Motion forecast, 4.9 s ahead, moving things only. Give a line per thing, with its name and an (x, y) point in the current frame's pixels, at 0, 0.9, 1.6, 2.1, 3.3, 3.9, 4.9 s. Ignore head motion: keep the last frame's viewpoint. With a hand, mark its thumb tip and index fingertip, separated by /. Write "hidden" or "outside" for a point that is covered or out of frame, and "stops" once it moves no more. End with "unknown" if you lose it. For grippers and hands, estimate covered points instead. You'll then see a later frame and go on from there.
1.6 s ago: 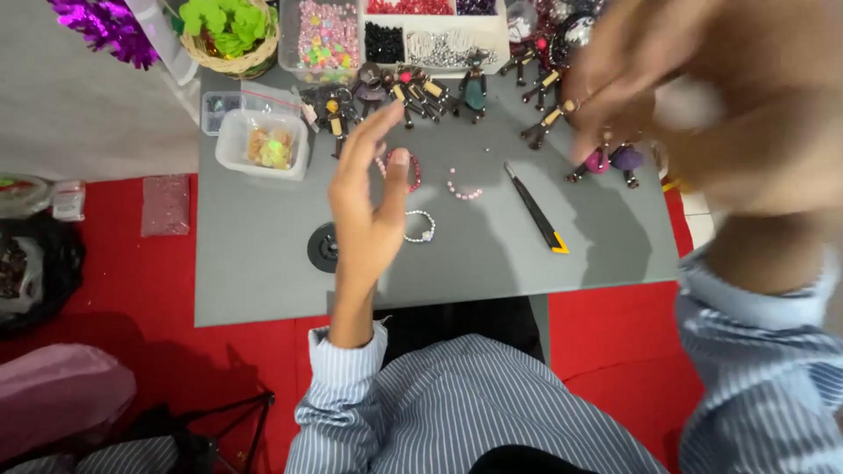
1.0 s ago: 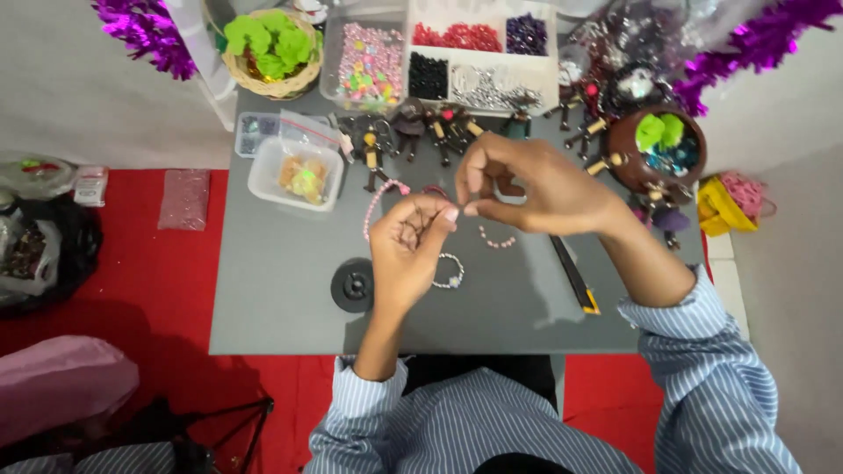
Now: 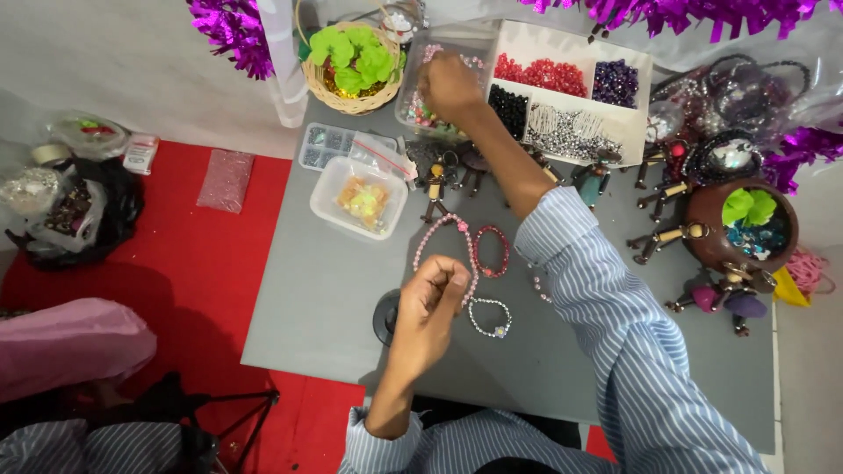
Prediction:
short strand of pink beads on clear thread: (540, 290) (585, 339) (635, 404) (629, 410) (620, 409) (618, 403) (613, 400)
small pink bead: hidden (603, 354) (684, 424) (662, 426) (638, 426) (637, 433) (637, 436)
left hand: (459, 273)/(466, 285) (578, 371)/(576, 376) (640, 473)/(634, 471) outside (634, 471)/outside (630, 470)/outside (622, 462)/outside
right hand: (441, 91)/(427, 96) (588, 368)/(593, 351) (679, 427)/(716, 412) (654, 428)/(663, 415) (640, 429)/(638, 415) (635, 434)/(643, 426) (627, 437)/(637, 427)

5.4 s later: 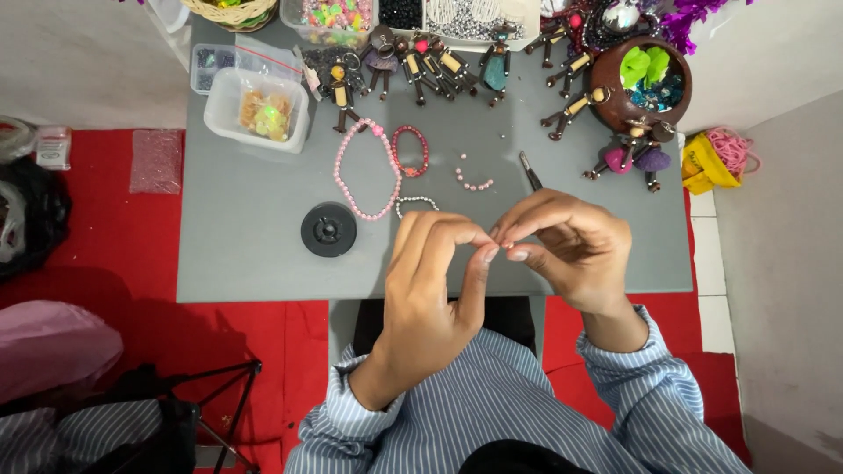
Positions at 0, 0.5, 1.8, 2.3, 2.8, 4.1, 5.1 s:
short strand of pink beads on clear thread: (469, 186) (470, 188) (488, 182) (475, 154) (526, 160) (448, 122) (435, 118)
left hand: (486, 238)/(489, 249) (494, 228)/(497, 225) (492, 140)/(496, 135) (477, 142)/(486, 137) (417, 134)/(441, 90) (405, 126)/(406, 120) (369, 135)/(372, 129)
right hand: (504, 248)/(511, 233) (509, 216)/(508, 223) unknown

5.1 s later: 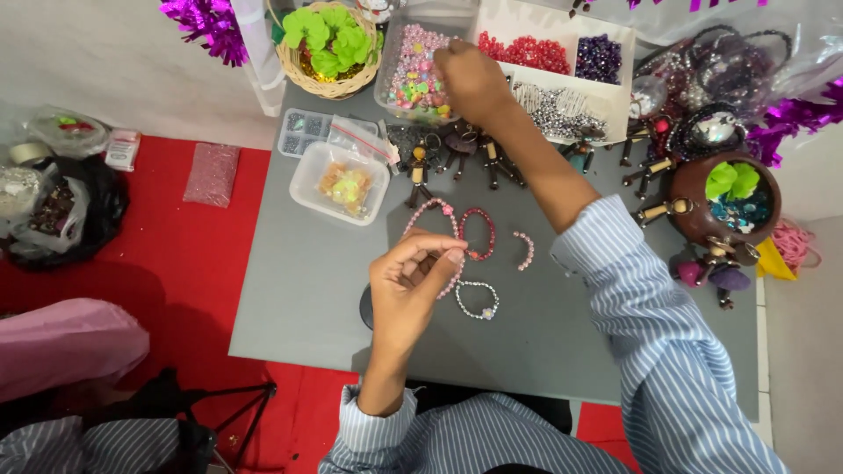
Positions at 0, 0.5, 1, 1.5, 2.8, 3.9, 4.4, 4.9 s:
short strand of pink beads on clear thread: (529, 248) (549, 264) (595, 296) (611, 309) (590, 303) (569, 298) (540, 244) (661, 382)
small pink bead: hidden (551, 232) (612, 351) (644, 377) (613, 389) hidden hidden hidden
left hand: (457, 252)/(462, 246) (512, 286)/(513, 278) (606, 371)/(611, 371) (624, 397)/(632, 401) (605, 386)/(611, 391) (575, 279)/(584, 273) (523, 234)/(528, 225) (510, 260)/(527, 213)
right hand: (457, 84)/(446, 84) (536, 227)/(537, 213) (614, 358)/(617, 345) (642, 383)/(652, 372) (606, 385)/(618, 386) unknown

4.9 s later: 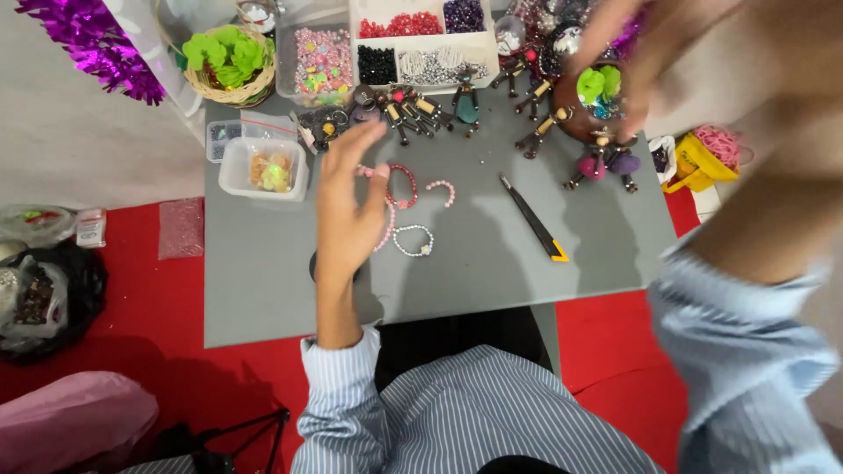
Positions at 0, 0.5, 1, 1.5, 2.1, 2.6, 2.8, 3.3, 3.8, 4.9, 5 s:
short strand of pink beads on clear thread: (448, 187) (431, 174) (422, 166) hidden hidden hidden (407, 171) (418, 165) (438, 175) (431, 184) (429, 184)
small pale pink bead: hidden hidden hidden hidden hidden hidden hidden hidden (492, 222) (517, 255) (517, 257)
left hand: (389, 178)/(389, 134) (388, 187)/(388, 177) (361, 200)/(366, 190) (341, 210)/(343, 201) (337, 215)/(339, 207) (338, 214)/(340, 207) (336, 214)/(339, 208) (376, 199)/(382, 196) (465, 231)/(465, 235) (485, 266)/(484, 269) (484, 269)/(484, 270)
right hand: (602, 101)/(606, 94) (400, 170)/(394, 170) (338, 63)/(320, 73) (318, 75)/(312, 83) (316, 59)/(303, 66) (317, 68)/(311, 78) (307, 60)/(302, 65) (398, 127)/(387, 124) (485, 227)/(490, 217) (525, 262)/(521, 247) (523, 264)/(520, 249)

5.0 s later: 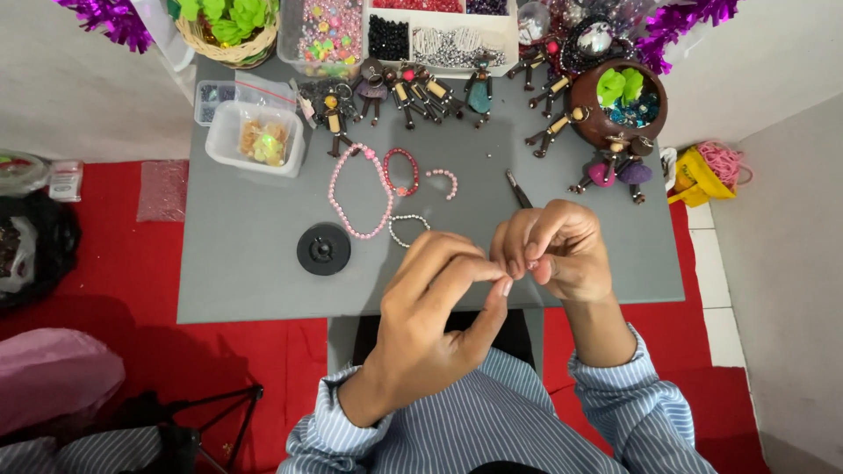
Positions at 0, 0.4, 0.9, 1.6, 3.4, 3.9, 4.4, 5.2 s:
short strand of pink beads on clear thread: (449, 176) (443, 180) (442, 179) (436, 177) (447, 180) (455, 178) (456, 175) (431, 161)
small pale pink bead: (532, 265) (521, 264) (505, 264) (500, 262) (481, 236) hidden hidden hidden
left hand: (502, 278)/(500, 278) (490, 278)/(489, 282) (475, 273)/(473, 280) (470, 276)/(467, 283) (478, 236)/(483, 225) (450, 192)/(452, 186) (415, 196)/(428, 171) (381, 211)/(388, 208)
right hand: (539, 273)/(536, 257) (529, 269)/(521, 261) (504, 264)/(516, 243) (498, 269)/(516, 250) (585, 223)/(619, 187) unknown

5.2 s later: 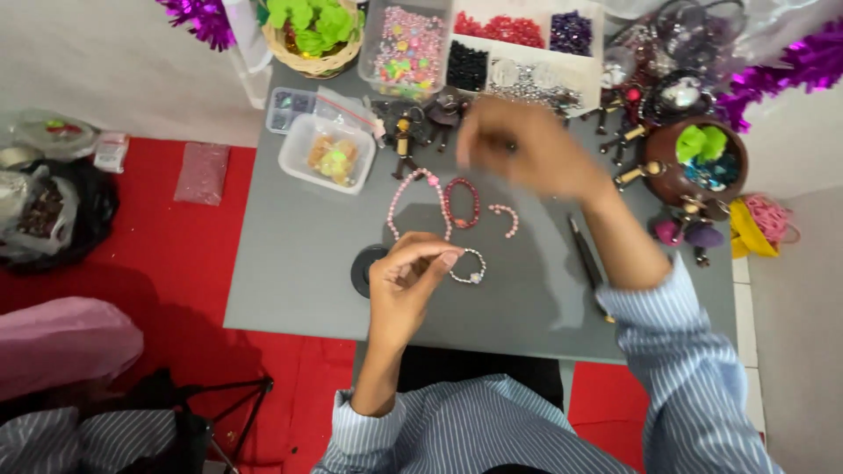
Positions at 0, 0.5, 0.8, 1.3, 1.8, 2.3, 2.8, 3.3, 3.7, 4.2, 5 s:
short strand of pink beads on clear thread: (511, 213) (501, 201) (492, 198) (502, 208) (539, 228) (589, 247) (589, 249) (585, 249) (566, 242) (557, 234) (582, 255)
small pink bead: hidden hidden hidden hidden (551, 235) (599, 303) (594, 313) (588, 316) (575, 319) hidden hidden
left hand: (451, 255)/(458, 253) (385, 268)/(382, 262) (379, 268)/(374, 264) (386, 266)/(386, 262) (513, 277)/(511, 274) (592, 324)/(595, 330) (602, 340)/(595, 337) (594, 342)/(588, 338) (579, 328)/(577, 329) (553, 315)/(558, 308) (559, 311)/(549, 244)
right hand: (469, 152)/(463, 159) (429, 19)/(416, 31) (422, 33)/(420, 44) (437, 63)/(425, 60) (547, 235)/(539, 226) (599, 303)/(585, 303) (596, 310)/(586, 310) (591, 314)/(582, 314) (579, 323)/(579, 312) (560, 308)/(558, 318) (661, 256)/(654, 272)

